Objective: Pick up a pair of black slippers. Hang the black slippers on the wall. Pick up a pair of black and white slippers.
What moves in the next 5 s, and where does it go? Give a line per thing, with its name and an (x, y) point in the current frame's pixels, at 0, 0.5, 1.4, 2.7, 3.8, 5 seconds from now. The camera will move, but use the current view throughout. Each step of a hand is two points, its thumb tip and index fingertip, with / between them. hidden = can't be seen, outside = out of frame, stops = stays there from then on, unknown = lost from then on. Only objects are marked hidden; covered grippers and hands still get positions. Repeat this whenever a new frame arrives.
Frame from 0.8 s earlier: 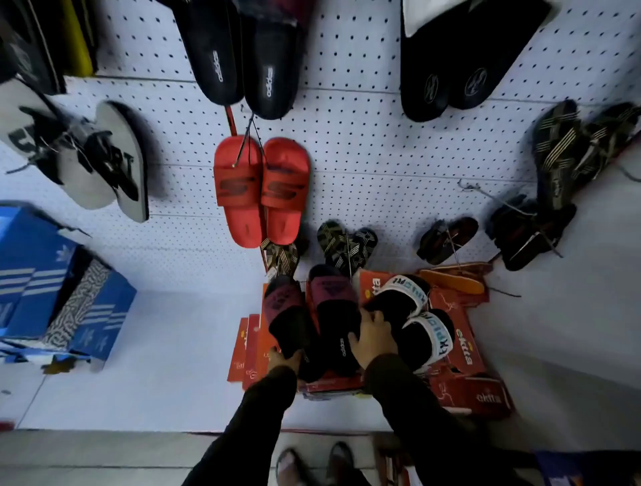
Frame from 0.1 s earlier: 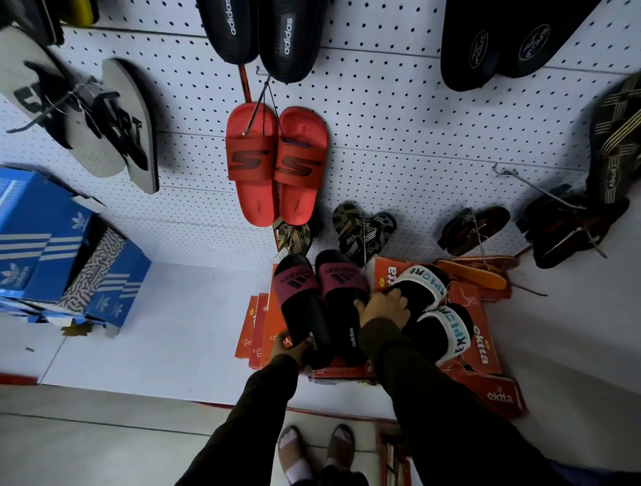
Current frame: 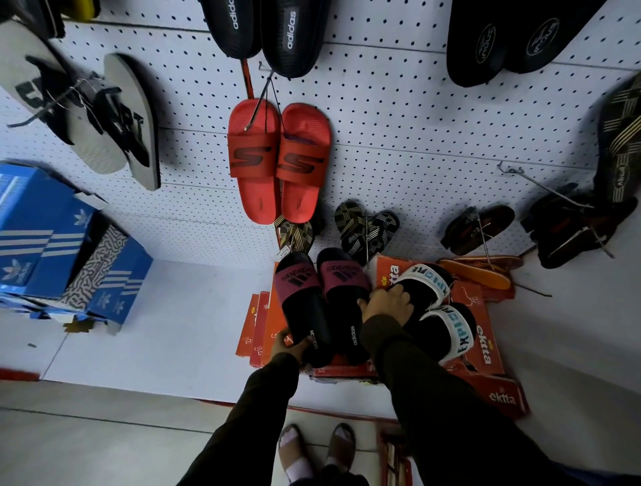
black slippers with maroon straps: (324, 306) (322, 297) (310, 266) outside outside outside
black slippers with white printed straps: (434, 311) (434, 311) (434, 311) hidden (426, 319) (579, 103)
left hand: (312, 337)/(292, 329) (308, 331)/(290, 321) (285, 308)/(269, 287) (176, 48)/(175, 44) (384, 317)/(364, 300) (457, 215)/(454, 196)
right hand: (361, 300)/(374, 303) (366, 290)/(365, 297) (342, 316)/(359, 272) (279, 49)/(300, 32) (400, 362)/(415, 368) (569, 223)/(616, 183)

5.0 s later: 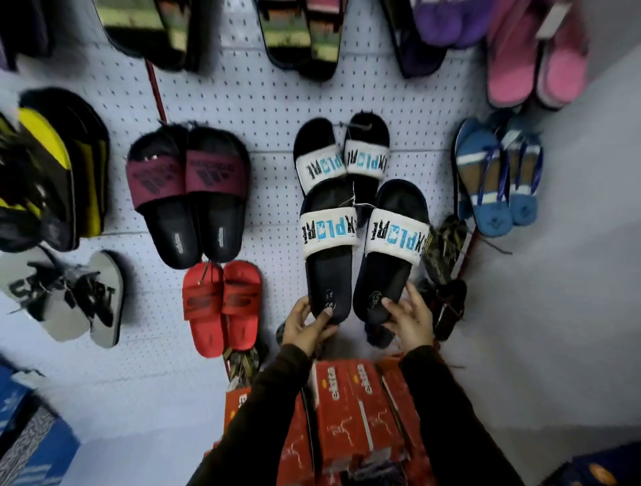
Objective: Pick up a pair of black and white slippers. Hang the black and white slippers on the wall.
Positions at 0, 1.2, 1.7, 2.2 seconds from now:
black slippers with white printed straps: (361, 251) (357, 180) (352, 182) (344, 183)
left hand: (328, 312)/(323, 302) (342, 205)/(324, 177) (345, 209)/(334, 176) (228, 215)/(219, 184)
right hand: (383, 304)/(399, 280) (373, 203)/(391, 170) (366, 197)/(378, 171) (261, 204)/(266, 174)

